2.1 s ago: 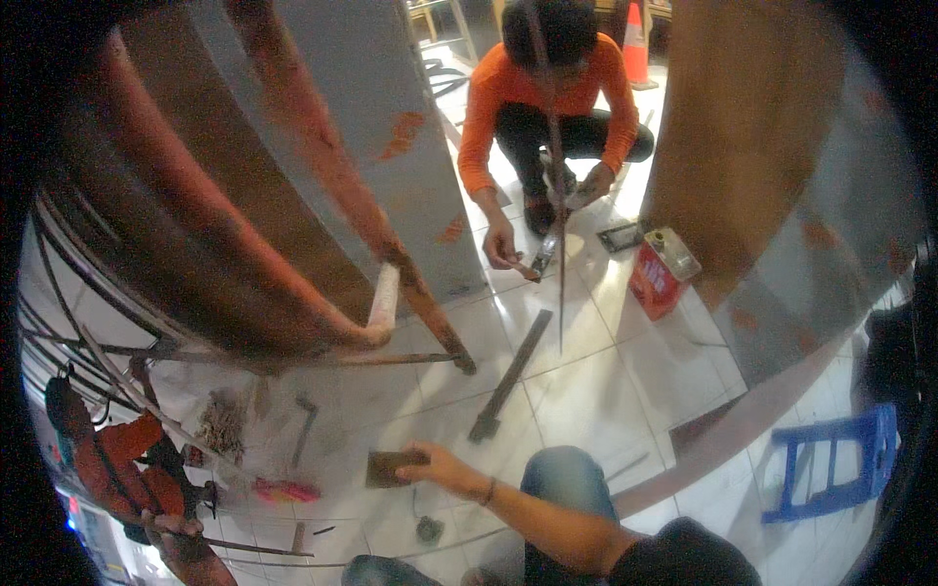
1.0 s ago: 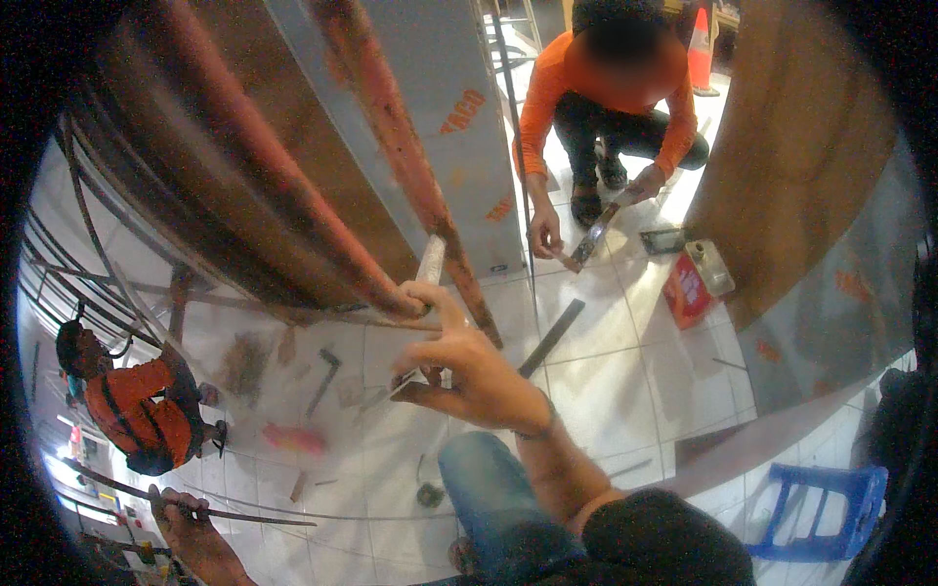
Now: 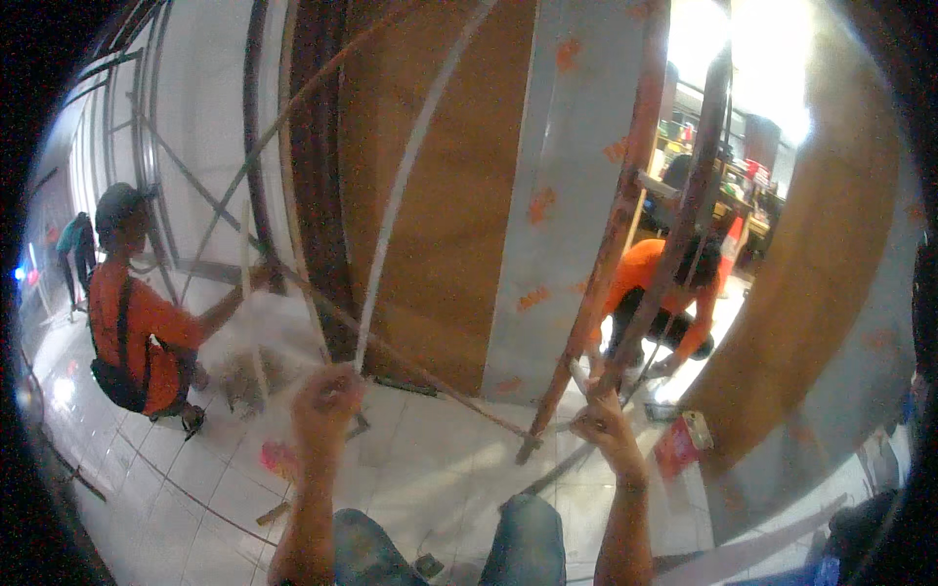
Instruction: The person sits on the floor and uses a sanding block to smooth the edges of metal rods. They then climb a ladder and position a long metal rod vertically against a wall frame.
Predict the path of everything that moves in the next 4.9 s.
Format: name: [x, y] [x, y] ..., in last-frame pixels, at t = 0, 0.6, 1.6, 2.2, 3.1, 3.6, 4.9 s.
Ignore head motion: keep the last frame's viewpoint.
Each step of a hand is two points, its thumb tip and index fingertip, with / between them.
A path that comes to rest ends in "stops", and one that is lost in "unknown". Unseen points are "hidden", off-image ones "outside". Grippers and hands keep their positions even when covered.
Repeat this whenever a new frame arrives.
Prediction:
flat rectangular scraper: [585, 396] [772, 74] [535, 54] outside [463, 182] hidden [416, 222]
long thin edging strip: [403, 176] [484, 169] [499, 181] [492, 148] [407, 359] [412, 338] [482, 238]
left hand: [357, 388]/[353, 374] [368, 416]/[362, 404] [355, 419]/[349, 409] [352, 417]/[347, 398] [391, 397]/[385, 370] [378, 395]/[373, 372] [370, 418]/[366, 396]
right hand: [575, 432]/[581, 425] [754, 69]/[766, 57] [616, 80]/[549, 60] outside [555, 163]/[490, 138] unknown

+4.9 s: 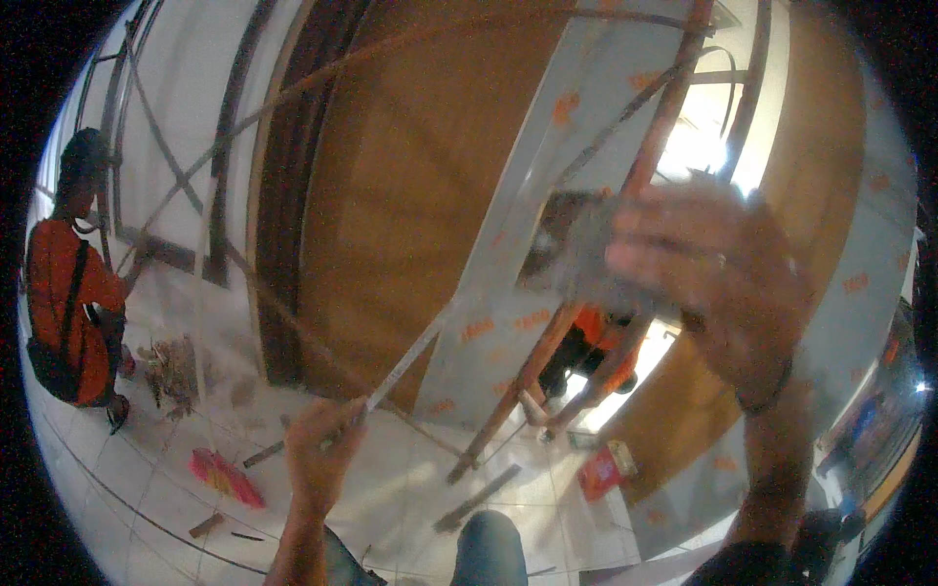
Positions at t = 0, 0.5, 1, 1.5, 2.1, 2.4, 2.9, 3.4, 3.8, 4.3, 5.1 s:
flat rectangular scraper: [575, 243] [616, 164] [639, 108] [565, 228] [615, 158] [486, 370] [466, 381] [491, 368] [586, 256] [515, 347] [585, 275]
long thin edging strip: [498, 256] [505, 247] [501, 244] [480, 291] [501, 257] [517, 248] [527, 284] [548, 275] [534, 294] [562, 270] [549, 289]
left hand: [357, 430]/[354, 405] [357, 426]/[355, 399] [362, 427]/[360, 399] [368, 428]/[368, 404] [367, 436]/[366, 411] [379, 432]/[377, 405] [391, 433]/[386, 412] [413, 422]/[408, 393] [418, 421]/[415, 392] [426, 421]/[423, 396] [434, 417]/[436, 385]
right hand: [652, 261]/[628, 249] [663, 202]/[634, 180] [684, 166]/[665, 140] [629, 270]/[605, 246] [645, 257]/[626, 217] [552, 414]/[525, 367] [531, 429]/[493, 419] [555, 418]/[517, 408] [605, 315]/[583, 297] [552, 390]/[522, 380] [616, 300]/[629, 276]

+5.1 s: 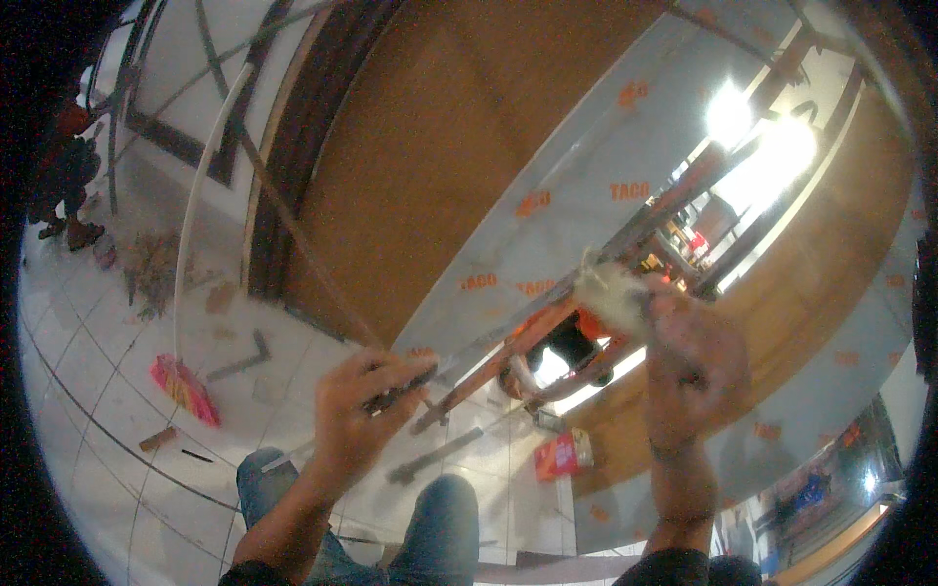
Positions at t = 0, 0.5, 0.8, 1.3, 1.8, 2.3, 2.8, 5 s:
flat rectangular scraper: [613, 296] [527, 342] [583, 315] [698, 235] [624, 272] [517, 420] [566, 477] [546, 370]
long thin edging strip: [564, 289] [591, 275] [616, 260] [592, 269] [549, 296] [557, 289] [519, 217] [567, 308]
left hand: [415, 393]/[424, 362] [413, 404]/[422, 371] [421, 410]/[423, 385] [406, 406]/[405, 385] [412, 401]/[414, 381] [410, 402]/[411, 382] [389, 381]/[392, 350] [428, 413]/[427, 395]
right hand: [636, 330]/[659, 314] [555, 387]/[548, 386] [604, 359]/[606, 357] [697, 281]/[701, 273] [638, 358]/[641, 332] [541, 465]/[541, 471] [571, 504]/[585, 498] [548, 420]/[531, 402]

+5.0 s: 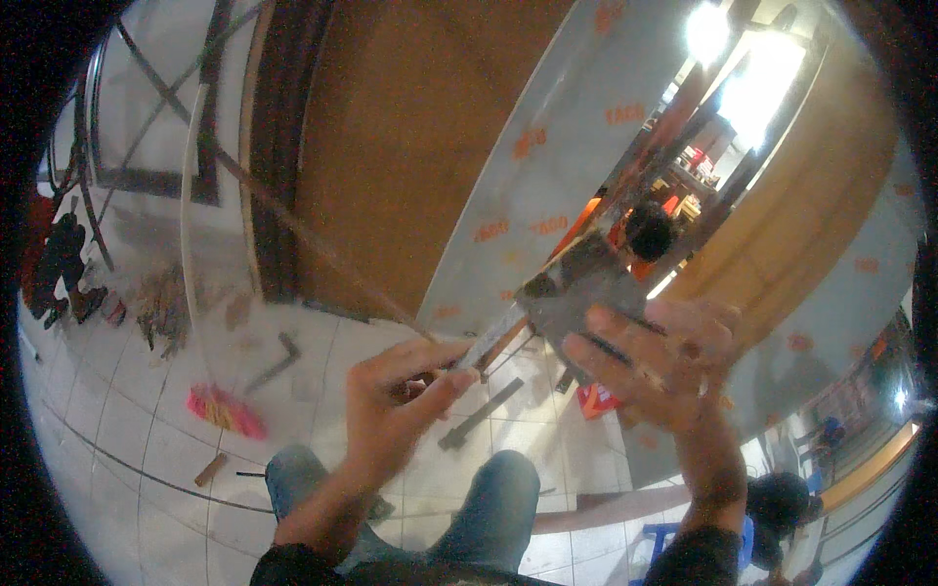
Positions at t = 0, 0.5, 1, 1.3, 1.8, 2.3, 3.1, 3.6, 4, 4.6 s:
flat rectangular scraper: [583, 299] [573, 308] [597, 305] [507, 395] [798, 303] [518, 424] [477, 445] [468, 445] [585, 375] [564, 367]
long thin edging strip: [594, 231] [521, 286] [566, 250] [589, 247] [575, 284] [541, 326] [569, 322] [581, 297] [580, 302] [589, 274]
left hand: [466, 369]/[462, 351] [417, 397]/[418, 370] [428, 392]/[430, 363] [440, 398]/[443, 361] [434, 410]/[441, 368] [387, 457]/[401, 420] [386, 459]/[400, 427] [391, 453]/[402, 420] [392, 451]/[403, 419] [401, 446]/[414, 415]
right hand: [594, 355]/[573, 336] [582, 365]/[550, 333] [619, 369]/[570, 348] [553, 435]/[501, 429] [726, 433]/[718, 393] [536, 492]/[505, 493] [504, 487]/[467, 481] [514, 489]/[465, 483] [581, 455]/[538, 452] [573, 439]/[527, 445]

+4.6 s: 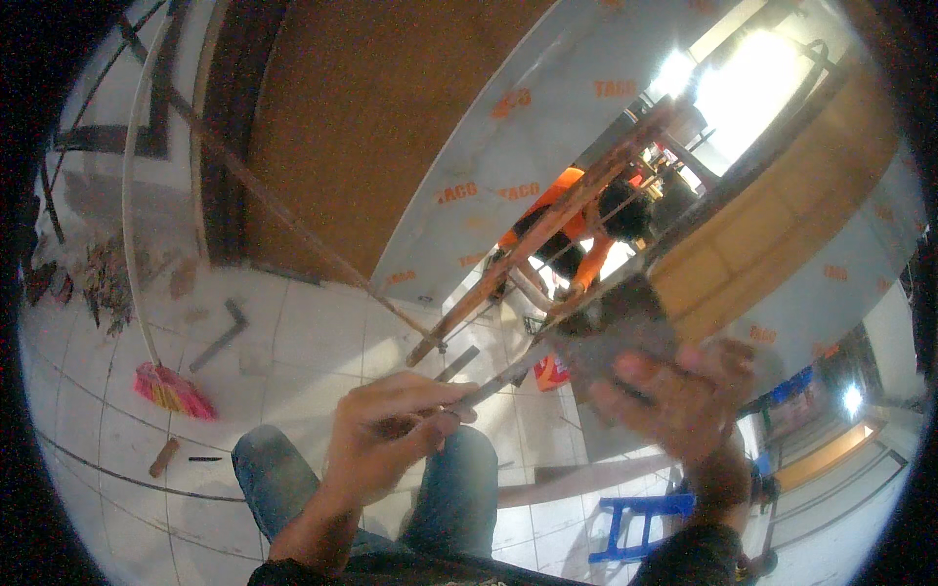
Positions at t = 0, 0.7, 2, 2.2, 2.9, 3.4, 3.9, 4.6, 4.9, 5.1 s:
flat rectangular scraper: [616, 335] [568, 458] [744, 299] [790, 307] [815, 298] [654, 316] [621, 367] [559, 391] [589, 358] [665, 307]
long thin edging strip: [645, 256] [640, 286] [683, 261] [613, 279] [530, 291] [563, 289] [618, 268] [632, 263] [637, 268] [645, 260]
left hand: [453, 421]/[464, 386] [465, 420]/[475, 383] [485, 426]/[495, 383] [487, 405]/[498, 359] [383, 410]/[399, 385] [397, 409]/[406, 389] [458, 415]/[467, 371] [479, 417]/[490, 379] [483, 419]/[491, 379] [485, 426]/[494, 381]
right hand: [617, 400]/[591, 407] [599, 492]/[580, 506] [719, 348]/[740, 340] [784, 358]/[800, 335] [801, 314]/[819, 308] [638, 368]/[661, 346] [620, 410]/[603, 427] [574, 445]/[552, 433] [617, 399]/[594, 392] [661, 365]/[657, 360]

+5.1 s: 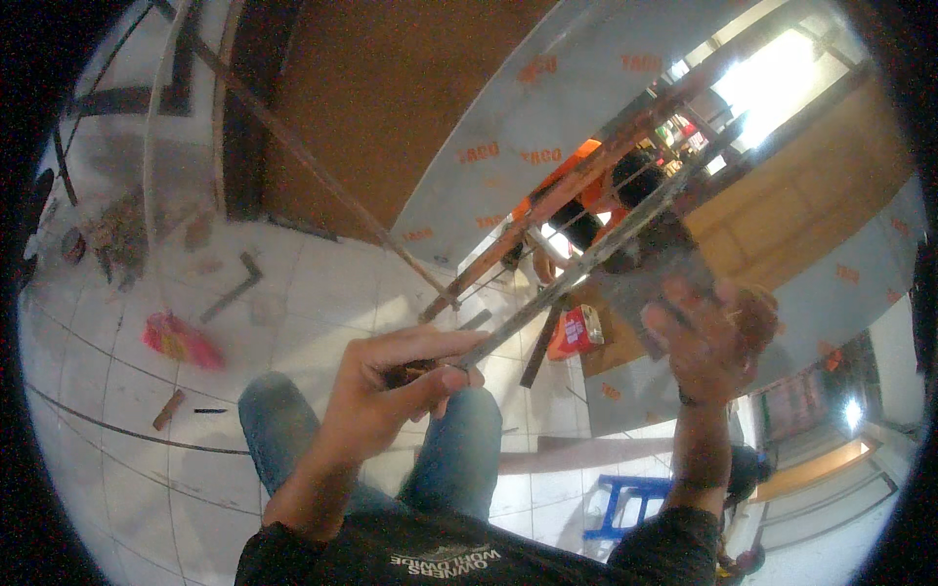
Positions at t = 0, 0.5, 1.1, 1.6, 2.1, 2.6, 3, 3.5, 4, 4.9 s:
flat rectangular scraper: [654, 275] [618, 330] [513, 489] [578, 405] [522, 386] [525, 390] [590, 480] [587, 557] [596, 528] [599, 346]
long thin edging strip: [630, 224] [645, 250] [577, 223] [427, 241] hidden hidden hidden hidden hidden hidden
left hand: [461, 379]/[475, 336] [482, 389]/[494, 350] [449, 345]/[449, 306] [401, 339]/[388, 283] [369, 385]/[361, 368] [370, 434]/[365, 424] [398, 458]/[397, 451] [431, 492]/[432, 485] [437, 488]/[438, 480] [420, 455]/[409, 447]
right hand: [648, 334]/[641, 328] [621, 387]/[604, 376] [566, 488]/[535, 518] [570, 399]/[574, 389] [525, 397]/[527, 396] [522, 396]/[537, 394] [584, 477]/[599, 486] [585, 550]/[601, 561] [597, 528]/[604, 531] [605, 352]/[601, 350]

